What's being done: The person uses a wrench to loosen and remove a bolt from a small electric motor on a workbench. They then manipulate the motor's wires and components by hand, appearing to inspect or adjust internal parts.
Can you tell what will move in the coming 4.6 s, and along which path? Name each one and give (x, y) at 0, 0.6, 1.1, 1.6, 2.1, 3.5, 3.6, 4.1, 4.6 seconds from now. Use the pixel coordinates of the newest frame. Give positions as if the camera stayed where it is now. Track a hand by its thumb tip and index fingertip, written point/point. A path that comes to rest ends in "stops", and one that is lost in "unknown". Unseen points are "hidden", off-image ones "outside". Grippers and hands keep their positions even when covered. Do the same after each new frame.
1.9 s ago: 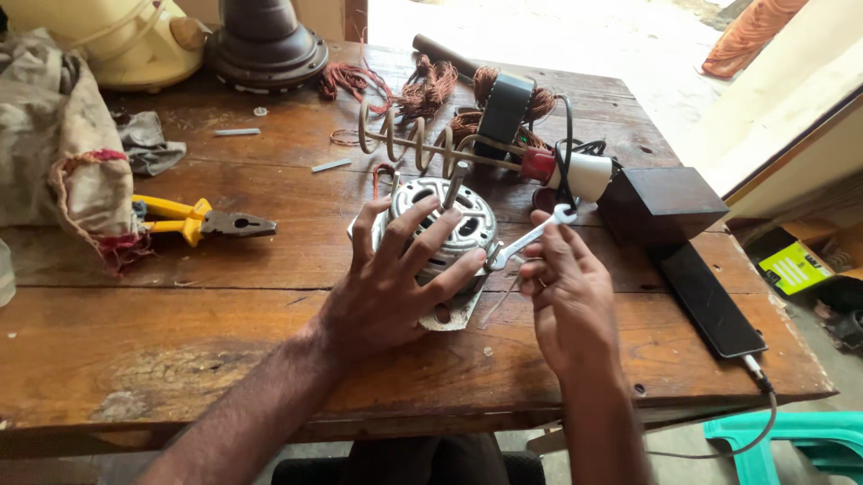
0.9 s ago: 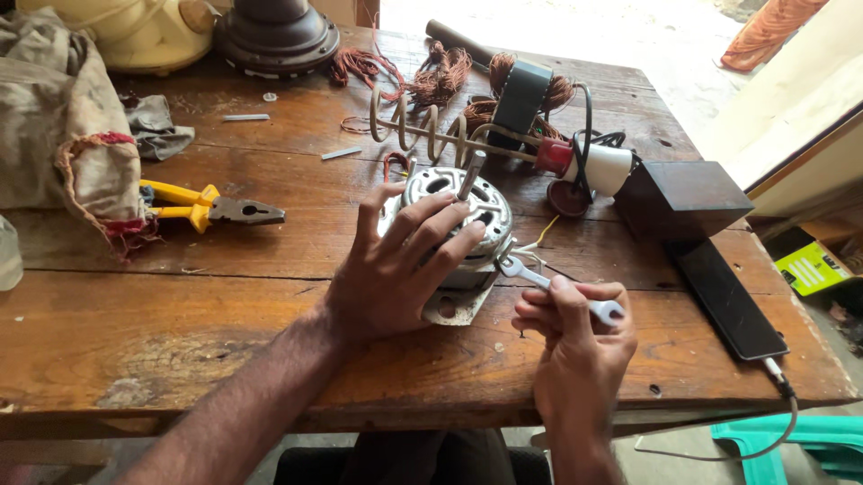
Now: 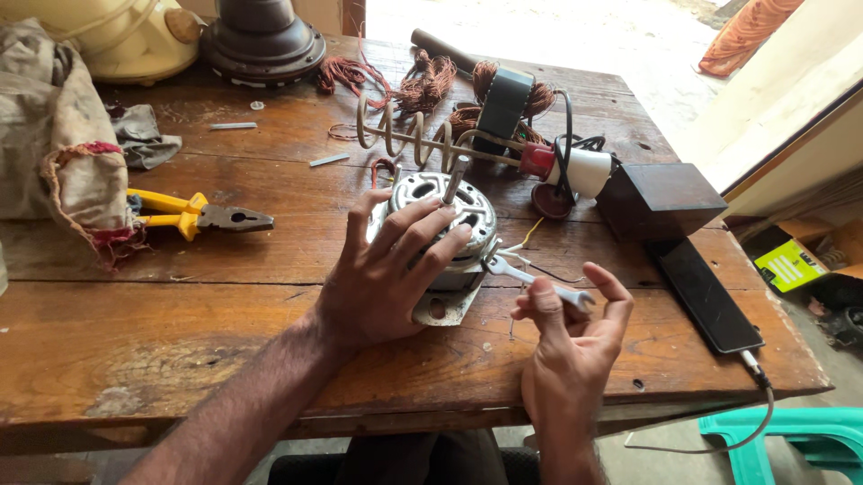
silver open-ended wrench: (539, 283) (537, 292) (541, 292) (556, 284) (529, 296) (545, 323) (541, 326) (530, 318) (526, 315)
left hand: (465, 294)/(463, 232) (458, 297)/(463, 234) (455, 296)/(462, 231) (456, 291)/(465, 235) (457, 289)/(463, 234) (454, 308)/(461, 235) stops
right hand: (543, 286)/(579, 270) (542, 293)/(562, 279) (539, 293)/(553, 283) (517, 260)/(520, 250) (492, 266)/(498, 263) (516, 285)/(548, 246) (511, 285)/(538, 244) (490, 287)/(510, 243) (487, 285)/(503, 243)

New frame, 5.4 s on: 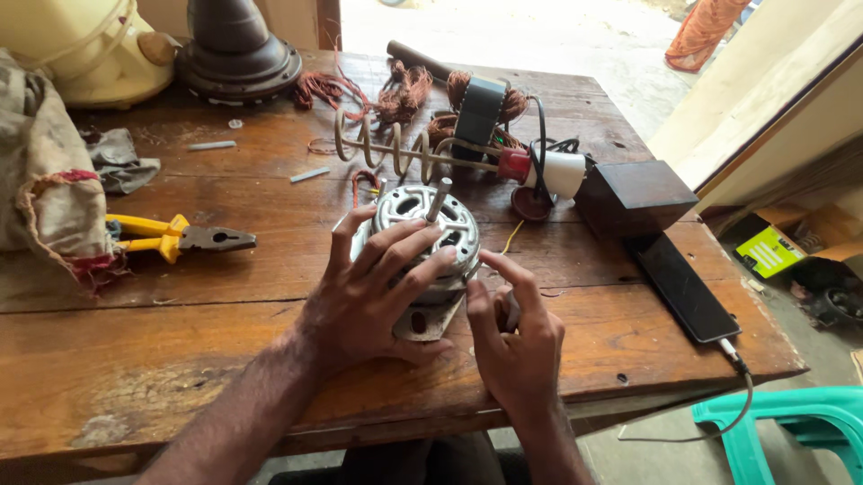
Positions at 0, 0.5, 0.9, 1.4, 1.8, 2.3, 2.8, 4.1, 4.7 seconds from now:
silver open-ended wrench: (512, 314) (514, 304) (516, 301) (513, 301) (510, 298) (508, 299) (513, 299) (516, 318) (486, 321)
small silver electric motor: (421, 248) (422, 249) (424, 247) (423, 248) (423, 246) (421, 247) (419, 248) (406, 253) (398, 254)
left hand: (458, 356)/(447, 254) (462, 354)/(449, 254) (465, 344)/(447, 252) (463, 347)/(450, 251) (462, 346)/(453, 251) (462, 342)/(451, 250) (453, 331)/(452, 248) (457, 287)/(448, 275) (429, 339)/(434, 277)
right hand: (475, 285)/(485, 256) (472, 282)/(481, 277) (480, 279)/(485, 272) (474, 279)/(485, 278) (478, 276)/(482, 271) (475, 276)/(480, 271) (481, 273)/(483, 264) (480, 289)/(487, 279) (440, 304)/(450, 292)

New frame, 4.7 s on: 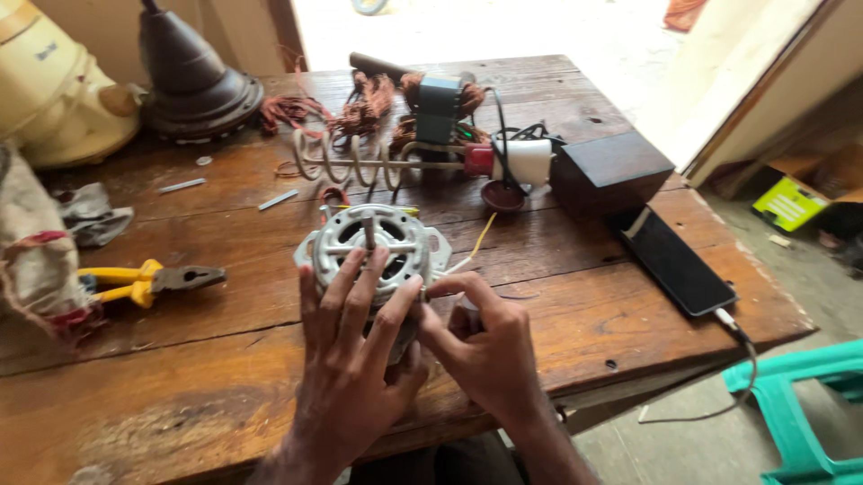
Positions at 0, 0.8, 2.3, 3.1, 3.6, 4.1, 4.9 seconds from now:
silver open-ended wrench: (472, 321) (471, 325) (482, 313) (470, 308) (503, 308) stops
small silver electric motor: (372, 265) (382, 257) stops
left hand: (417, 347)/(410, 284) (422, 322)/(416, 269) (437, 313)/(430, 264) (438, 316)/(429, 265) (436, 313)/(446, 272) (434, 314)/(440, 273) (433, 318)/(433, 270)
right hand: (423, 309)/(433, 296) (424, 310)/(430, 295) (440, 297)/(452, 293) (425, 307)/(446, 284) (480, 278)/(486, 289) (470, 274)/(475, 282) (465, 285)/(466, 277)

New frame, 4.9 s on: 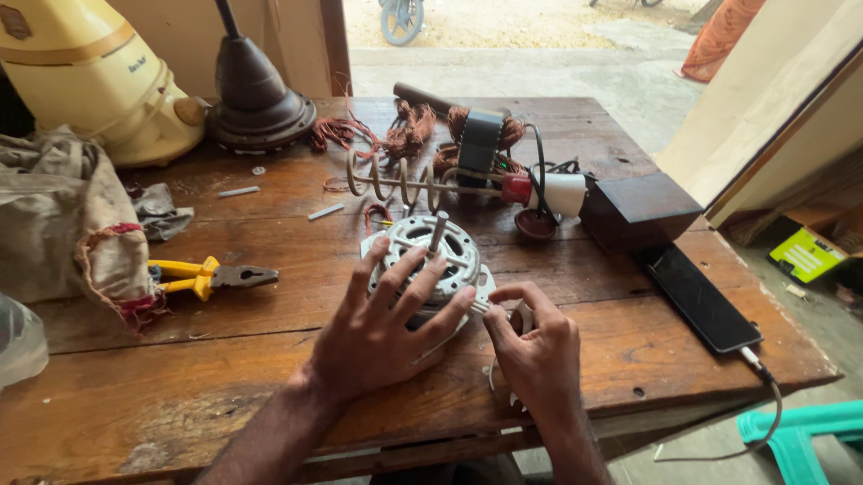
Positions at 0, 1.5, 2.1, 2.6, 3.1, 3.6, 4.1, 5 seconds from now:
silver open-ended wrench: (523, 334) (519, 343) (520, 344) (523, 344) (522, 342) (514, 341) (505, 340) (503, 332)
left hand: (462, 335)/(468, 288) (455, 342)/(456, 285) (455, 344)/(458, 287) (457, 345)/(463, 286) (455, 343)/(460, 287) (461, 334)/(454, 276) stops
right hand: (492, 307)/(493, 299) (491, 310)/(487, 308) (492, 310)/(487, 305) (495, 310)/(492, 306) (494, 310)/(489, 305) (485, 325)/(487, 321) (464, 321)/(479, 310) (464, 316)/(474, 307)

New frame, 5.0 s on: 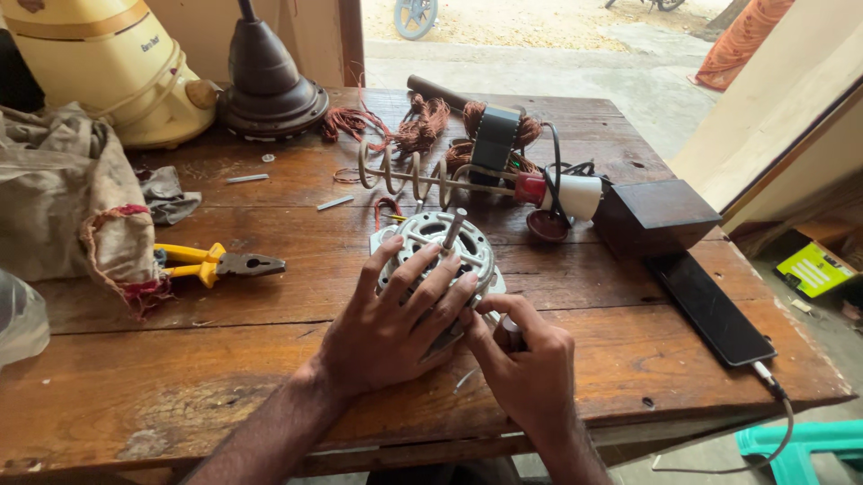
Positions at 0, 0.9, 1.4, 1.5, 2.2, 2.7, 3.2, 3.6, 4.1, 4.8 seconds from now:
silver open-ended wrench: (510, 334) (521, 340) (515, 337) (516, 338) (551, 369) (478, 368) (459, 373) (535, 320) (534, 315) (522, 347)
left hand: (470, 335)/(467, 277) (464, 328)/(465, 279) (474, 337)/(467, 278) (468, 330)/(467, 277) (459, 316)/(465, 278) (472, 334)/(469, 278) (466, 316)/(468, 278) (463, 317)/(469, 277) stops
right hand: (470, 315)/(481, 307) (487, 318)/(490, 306) (474, 320)/(483, 313) (479, 319)/(483, 312) (557, 387)/(556, 369) (467, 402)/(462, 371) (421, 401)/(433, 368) (542, 318)/(566, 288) (547, 302)/(545, 292) (523, 354)/(521, 334)

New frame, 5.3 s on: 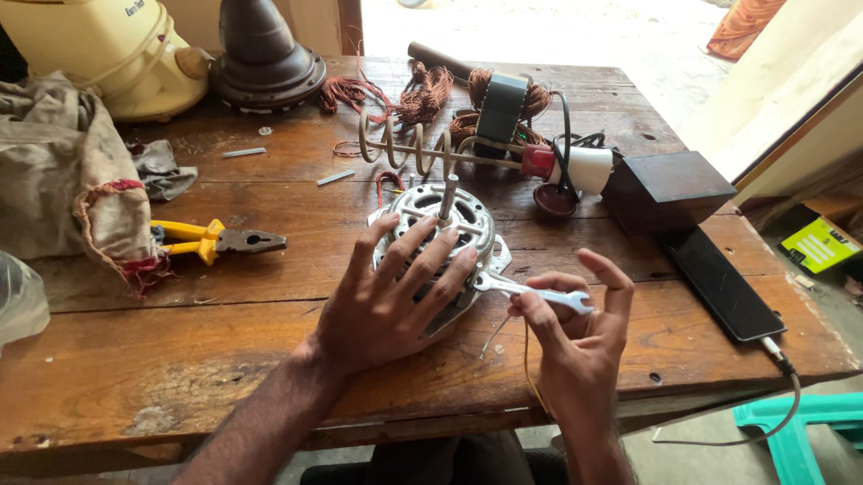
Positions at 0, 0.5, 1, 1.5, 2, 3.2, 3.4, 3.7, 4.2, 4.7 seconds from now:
silver open-ended wrench: (534, 292) (536, 282) (542, 294) (498, 341) (496, 342) (524, 317) (527, 316) (556, 298) (524, 293) (511, 294)
left hand: (465, 292)/(468, 251) (462, 289)/(469, 252) (460, 295)/(464, 252) (471, 299)/(469, 248) (464, 285)/(470, 250) (474, 303)/(477, 253) (471, 299)/(482, 258) (471, 297)/(483, 256) (473, 301)/(477, 259) (480, 313)/(494, 272)
right hand: (531, 297)/(579, 254) (548, 284)/(559, 257) (548, 299)/(578, 274) (480, 338)/(498, 337) (481, 350)/(493, 344) (517, 318)/(528, 311) (521, 314)/(530, 305) (572, 300)/(600, 277) (498, 287)/(498, 284) (484, 295)/(487, 287)

